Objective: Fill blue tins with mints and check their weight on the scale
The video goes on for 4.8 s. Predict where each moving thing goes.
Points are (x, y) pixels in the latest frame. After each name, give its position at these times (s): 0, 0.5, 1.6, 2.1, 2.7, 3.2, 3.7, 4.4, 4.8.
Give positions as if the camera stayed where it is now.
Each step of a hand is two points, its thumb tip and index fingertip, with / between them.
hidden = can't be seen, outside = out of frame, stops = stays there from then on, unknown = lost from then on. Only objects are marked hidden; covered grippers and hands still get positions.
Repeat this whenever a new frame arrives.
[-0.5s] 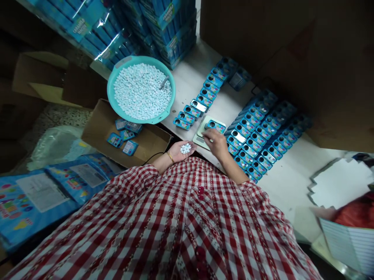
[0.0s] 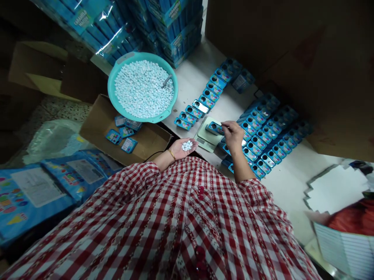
blue mint tin: (214, 129) (214, 129) (250, 99) (236, 88) stops
blue mint tin: hidden hidden (227, 147) (226, 149) (213, 135) stops
handful of white mints: (187, 145) (188, 143) (174, 141) (184, 144) (184, 147) (187, 156) (195, 150) (187, 138) (183, 142)
left hand: (189, 140)/(193, 140) (190, 137)/(193, 138) (176, 135)/(179, 135) (187, 135)/(189, 137) (187, 141)/(191, 141) (192, 150)/(197, 150) (198, 145)/(204, 144) (189, 132)/(194, 132) (185, 136)/(190, 134)
right hand: (224, 125)/(220, 125) (216, 130)/(214, 125) (248, 102)/(246, 95) (230, 156)/(223, 152) (207, 146)/(203, 140) (193, 158)/(189, 156) (202, 151)/(199, 151) (215, 132)/(213, 131) (223, 143)/(219, 142)

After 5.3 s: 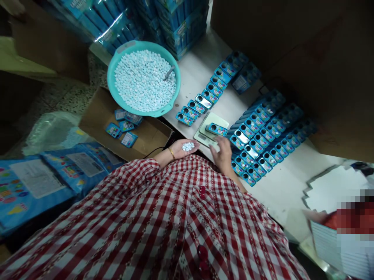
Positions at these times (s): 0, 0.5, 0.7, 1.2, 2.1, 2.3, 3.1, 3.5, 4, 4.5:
handful of white mints: (188, 146) (196, 131) (202, 130) (206, 130) (195, 132) (185, 137) (183, 151) (192, 142) (188, 142) (189, 143)
left hand: (191, 141)/(196, 140) (199, 124)/(204, 123) (205, 122)/(211, 120) (209, 123)/(214, 121) (198, 125)/(203, 124) (187, 130)/(191, 130) (190, 145)/(190, 145) (194, 136)/(200, 136) stops
right hand: (210, 145)/(211, 137) (213, 136)/(208, 127) (215, 136)/(208, 128) (220, 138)/(215, 130) (221, 133)/(223, 125) (218, 133)/(222, 125) (188, 152)/(185, 153) (208, 136)/(205, 135) (227, 126)/(223, 126) (214, 139)/(211, 138)

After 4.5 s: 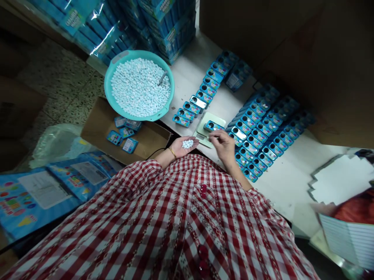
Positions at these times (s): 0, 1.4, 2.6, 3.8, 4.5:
blue mint tin: (214, 128) (214, 128) (229, 87) stops
blue mint tin: hidden hidden (231, 137) (216, 130) (215, 129)
handful of white mints: (188, 144) (179, 139) (182, 139) (175, 134) hidden
left hand: (189, 138)/(195, 137) (181, 133)/(184, 132) (184, 132)/(187, 132) (173, 125)/(178, 122) (174, 117)/(182, 116)
right hand: (210, 137)/(207, 137) (214, 134)/(219, 121) (232, 143)/(230, 142) (223, 133)/(226, 124) (216, 132)/(220, 126)

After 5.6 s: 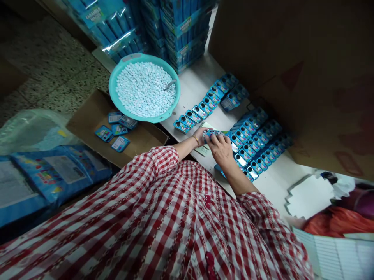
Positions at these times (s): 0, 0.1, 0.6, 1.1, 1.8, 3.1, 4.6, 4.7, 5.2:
blue mint tin: (214, 135) (216, 137) (217, 139) (219, 138) (212, 139) (219, 122) (226, 107) stops
handful of white mints: hidden (206, 135) (205, 135) (198, 135) (178, 149) (182, 151) stops
left hand: (211, 130)/(213, 129) (210, 130)/(213, 129) (208, 129)/(212, 128) (200, 129)/(205, 128) (181, 144)/(185, 141) (185, 150)/(190, 147) stops
right hand: (211, 143)/(205, 137) (214, 143)/(209, 135) (219, 145)/(218, 134) (221, 143)/(224, 137) (221, 157)/(222, 150) (221, 126)/(223, 118) (225, 151)/(223, 148) (226, 150)/(223, 147) (211, 153)/(209, 148)

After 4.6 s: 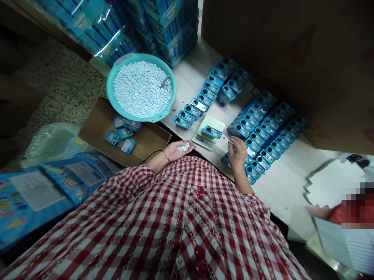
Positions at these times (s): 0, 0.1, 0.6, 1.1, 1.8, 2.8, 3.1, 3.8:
blue mint tin: (212, 133) (212, 133) (212, 133) (212, 133) (211, 130) (223, 101) stops
blue mint tin: hidden hidden hidden hidden hidden (230, 135) (224, 146) (212, 128)
right hand: (230, 142)/(228, 139) (231, 141)/(228, 138) (215, 145)/(212, 140) (200, 145)/(195, 139) (214, 132)/(215, 124) (238, 137)/(236, 134) (232, 142)/(232, 141) (219, 134)/(217, 133)

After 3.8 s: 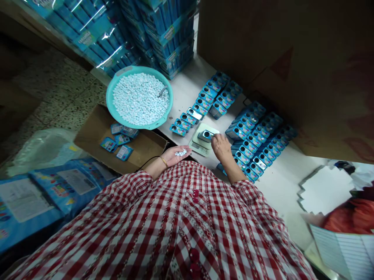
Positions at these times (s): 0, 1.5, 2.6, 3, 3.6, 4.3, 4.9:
handful of white mints: (181, 152) (184, 157) (189, 141) (195, 141) (181, 148) (180, 164) (186, 151)
left hand: (183, 151)/(188, 146) (186, 156)/(193, 152) (191, 134)/(196, 134) (196, 135)/(200, 133) (183, 143)/(186, 142) (185, 163)/(188, 158) (189, 151)/(194, 147)
right hand: (213, 141)/(211, 141) (207, 138)/(204, 137) (207, 147)/(202, 139) (211, 148)/(207, 139) (207, 143)/(211, 136) (187, 162)/(184, 161) (204, 137)/(201, 135)

